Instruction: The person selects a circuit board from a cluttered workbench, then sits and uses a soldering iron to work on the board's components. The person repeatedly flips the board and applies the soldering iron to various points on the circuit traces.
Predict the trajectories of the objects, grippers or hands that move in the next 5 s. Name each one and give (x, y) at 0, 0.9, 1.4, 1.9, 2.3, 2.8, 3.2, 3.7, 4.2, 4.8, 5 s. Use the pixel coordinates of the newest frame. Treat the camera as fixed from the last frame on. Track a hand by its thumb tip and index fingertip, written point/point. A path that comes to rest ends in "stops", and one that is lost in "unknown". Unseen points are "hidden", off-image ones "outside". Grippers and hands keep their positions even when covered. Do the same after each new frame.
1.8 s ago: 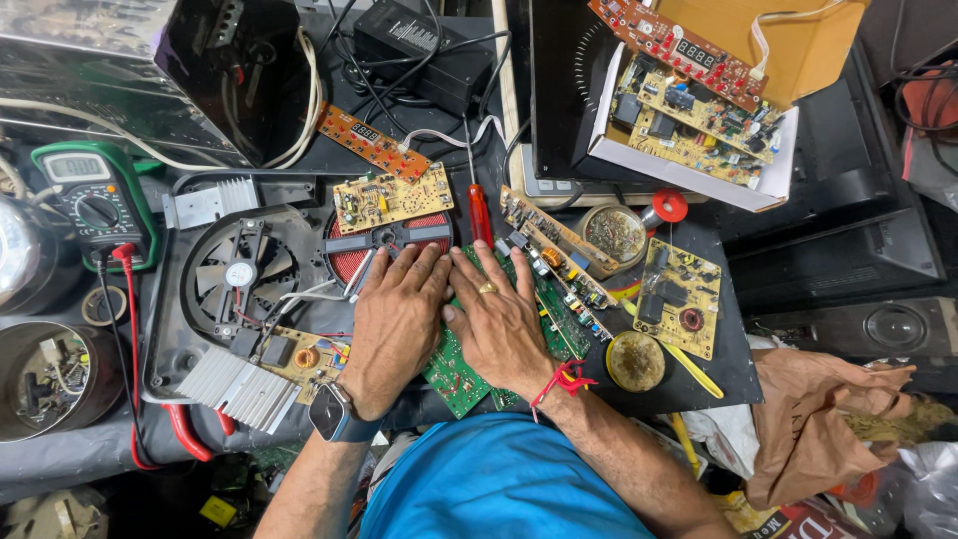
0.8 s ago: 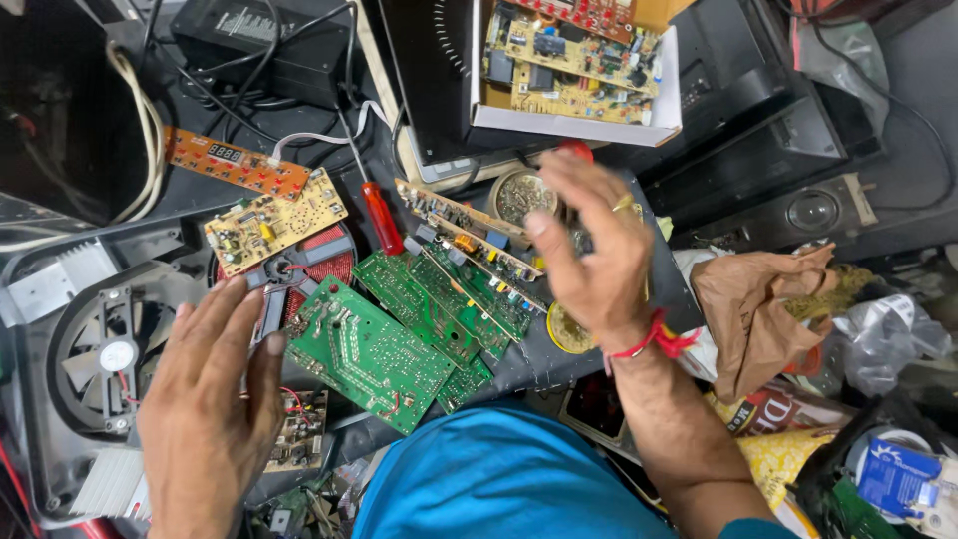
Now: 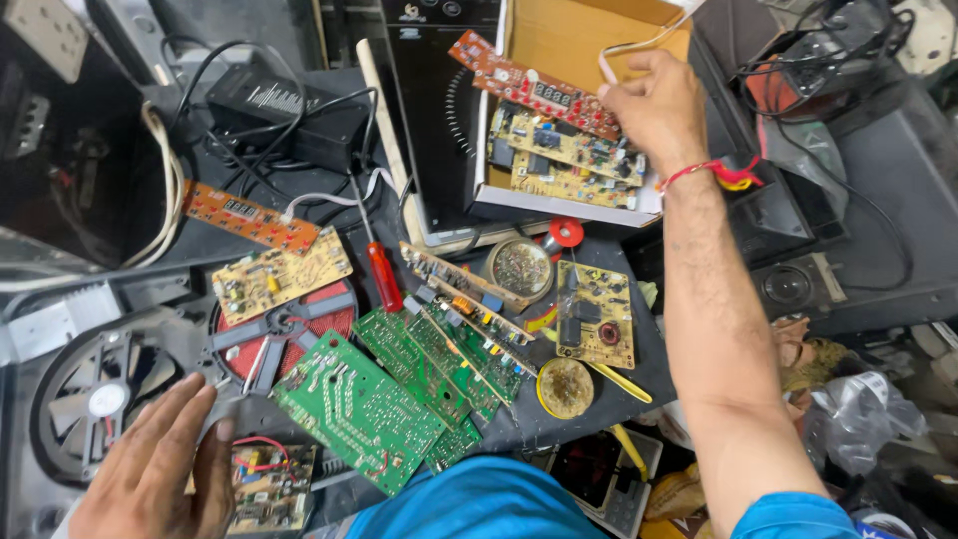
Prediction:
red display board with white ribbon cable: (551, 99) (390, 458) (488, 453) (581, 259) (569, 247) (575, 245) (601, 230) (591, 219) (558, 285) stops
white cardboard box with lid: (572, 132) (572, 132) (572, 132) (572, 132) (572, 132) (572, 132) (572, 132) (572, 132) (595, 166) (570, 168) (581, 201)
yellow circuit board with copper coil: (569, 144) (569, 144) (569, 144) (569, 144) (569, 144) (569, 144) (582, 173) (573, 158) (579, 185) (502, 261) (502, 261)
left hand: (223, 422)/(205, 394) (448, 465)/(383, 360) (479, 495)/(457, 460) (541, 265)/(531, 252) (522, 229)/(525, 216) (525, 234)/(526, 224) (529, 233)/(527, 220) (519, 226)/(510, 209) (531, 223)/(496, 138) (509, 215)/(499, 159) (514, 229)/(462, 136)
right hand: (610, 95)/(635, 67) (440, 479)/(438, 436) (520, 467)/(491, 432) (623, 276)/(630, 255) (600, 264)/(603, 252) (602, 252)/(604, 247) (617, 198)/(623, 183) (589, 188)/(603, 139) (592, 230)/(591, 189) (777, 88)/(664, 76) (765, 188)/(644, 179)

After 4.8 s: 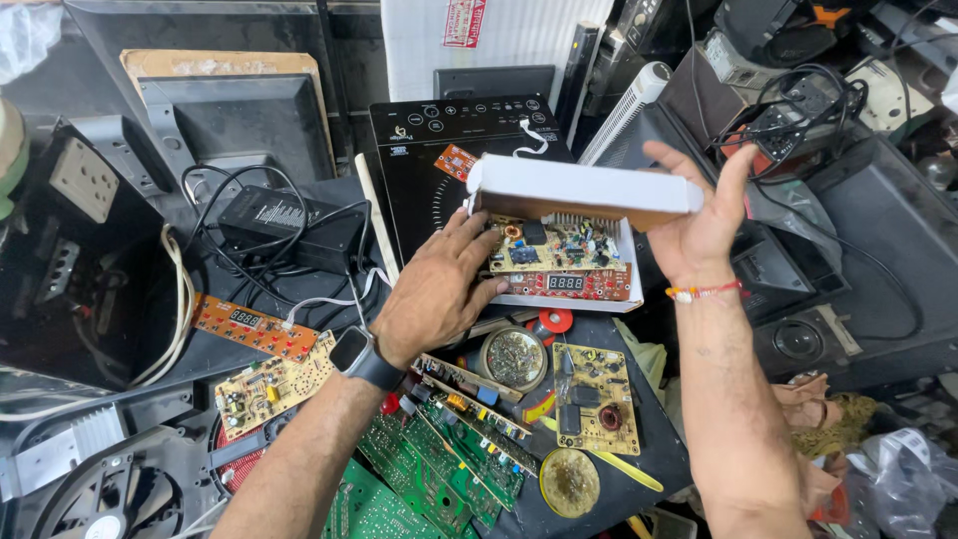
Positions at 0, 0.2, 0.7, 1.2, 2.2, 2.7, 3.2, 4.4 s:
red display board with white ribbon cable: (458, 163) (458, 163) (498, 194) (561, 168) hidden hidden hidden hidden
white cardboard box with lid: (557, 240) (560, 271) (554, 281) (545, 300) (556, 353) (538, 334) (530, 326) (489, 351)
left hand: (501, 285)/(491, 234) (503, 299)/(447, 221) (487, 318)/(470, 240) (512, 277)/(492, 215) (517, 328)/(495, 247) (488, 275)/(483, 232) (482, 277)/(474, 240) (345, 449)/(323, 365)
right hand: (759, 153)/(649, 148) (750, 253)/(636, 245) (539, 215)/(551, 168) (578, 195)/(581, 155) (595, 390)/(624, 371) (504, 317)/(506, 300) (494, 352)/(516, 289) (617, 389)/(660, 346)

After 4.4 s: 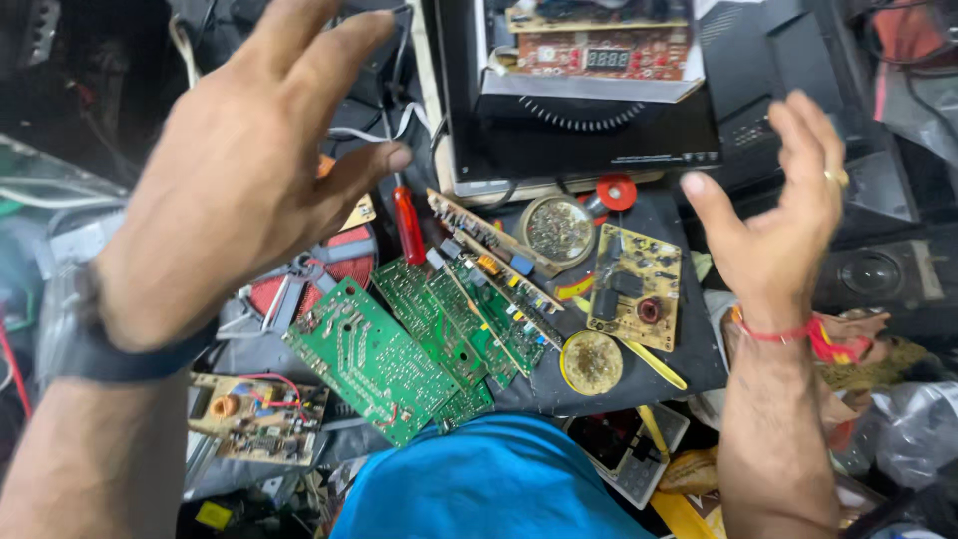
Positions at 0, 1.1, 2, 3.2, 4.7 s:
left hand: (389, 168)/(366, 40) (402, 533)/(392, 531) outside outside (385, 528)/(363, 511)
right hand: (692, 181)/(770, 123) (556, 470)/(561, 509) (558, 439)/(571, 467) (594, 490)/(618, 486) (547, 532)/(548, 520)

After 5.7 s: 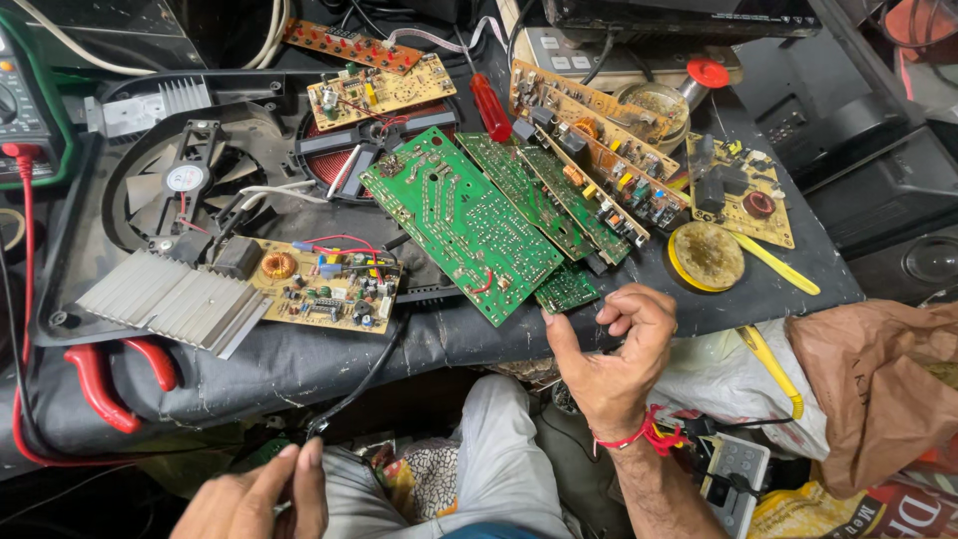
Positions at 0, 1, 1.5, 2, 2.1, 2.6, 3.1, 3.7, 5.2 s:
small green and tan circuit board: (563, 284) (573, 282) (573, 276) (616, 233) (603, 233) (606, 294) (612, 306) (662, 346) hidden
large green circuit board: (461, 225) (461, 225) (461, 225) (465, 188) (458, 185) (457, 209) (497, 253) stops
left hand: (308, 443)/(286, 447) (269, 327)/(248, 364) (287, 313)/(259, 372) (275, 312)/(254, 361) (270, 312)/(249, 358) (344, 384)/(331, 385) (488, 361)/(490, 342) (639, 471)/(672, 426) (25, 391)/outside
right hand: (554, 313)/(612, 302) (571, 307)/(601, 299) (565, 297)/(592, 284) (650, 237)/(677, 239) (655, 243)/(674, 238) (691, 319)/(691, 315) (709, 339)/(699, 333) (748, 416)/(736, 393) unknown

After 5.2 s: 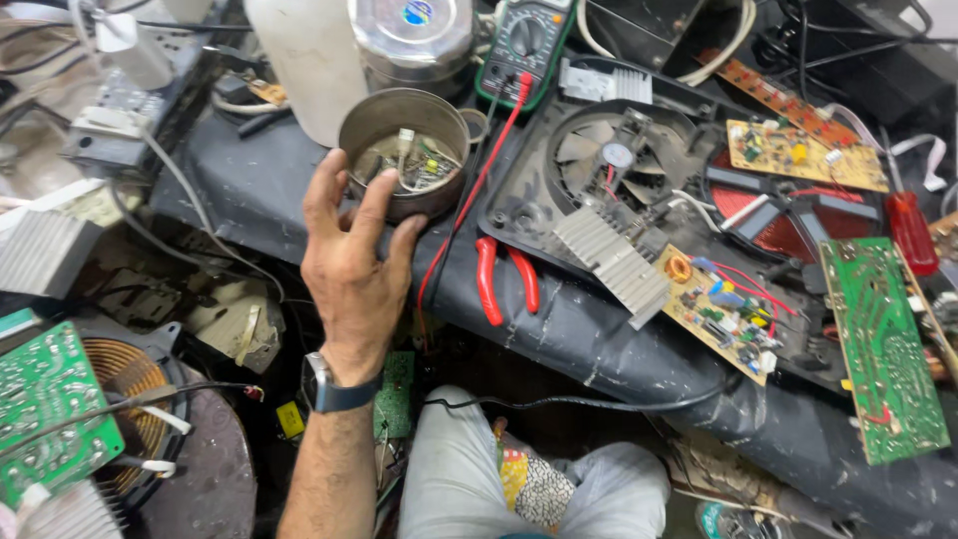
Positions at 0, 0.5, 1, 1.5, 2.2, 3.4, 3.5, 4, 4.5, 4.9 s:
small green and tan circuit board: hidden (628, 525) (635, 537) (621, 533) (616, 524) (579, 503) (556, 506) (523, 485) (556, 501) (580, 509)
left hand: (416, 224)/(384, 174) outside/(632, 510) outside/(635, 510) outside/(614, 488) outside/(640, 532) (560, 445)/(577, 444) (543, 440)/(569, 440) (506, 419)/(548, 434) (536, 429)/(564, 436) (565, 441)/(593, 449)

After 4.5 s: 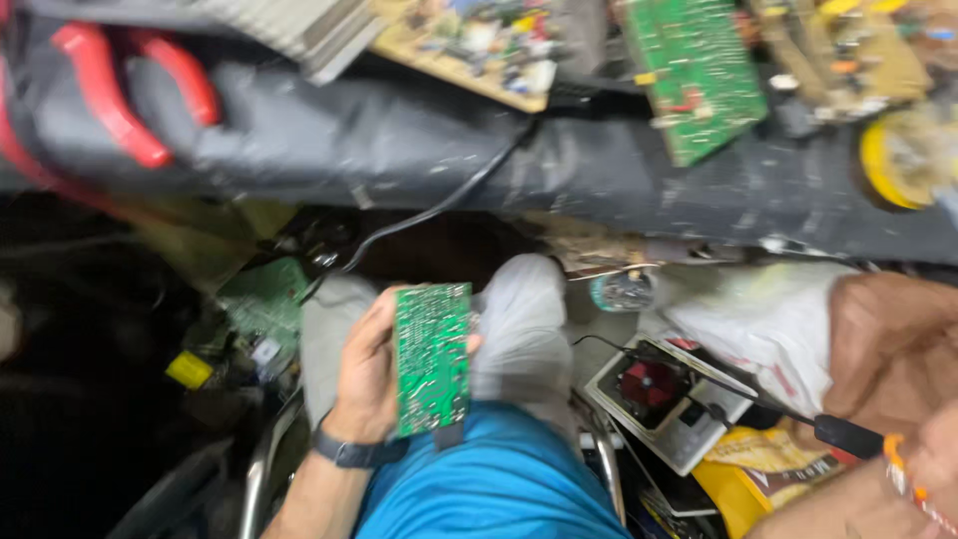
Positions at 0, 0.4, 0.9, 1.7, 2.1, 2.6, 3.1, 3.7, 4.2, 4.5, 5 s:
small green and tan circuit board: (433, 359) (449, 357) (455, 362) (457, 365) (464, 370) (470, 373) (474, 380) (474, 380) (477, 381) (475, 375) (478, 369)
yellow soldering iron: (813, 347) (604, 346) (577, 342) (581, 344) (590, 332) (614, 281) (616, 266) (616, 276) (618, 275) (616, 284) (624, 301)
left hand: (385, 301)/(419, 294) (410, 299)/(445, 293) (417, 304)/(454, 295) (423, 307)/(458, 298) (439, 313)/(476, 305) (458, 314)/(491, 315) (473, 320)/(502, 320) (470, 314)/(502, 317) (473, 315)/(504, 320) (468, 311)/(500, 317) (455, 306)/(485, 308)
right hand: outside/(923, 302) (657, 350)/(636, 334) (620, 341)/(607, 321) (629, 341)/(615, 323) (646, 326)/(628, 318) (672, 265)/(654, 265) (676, 244)/(661, 250) (673, 255)/(659, 258) (674, 259)/(658, 260) (675, 268)/(659, 268) (683, 287)/(667, 286)

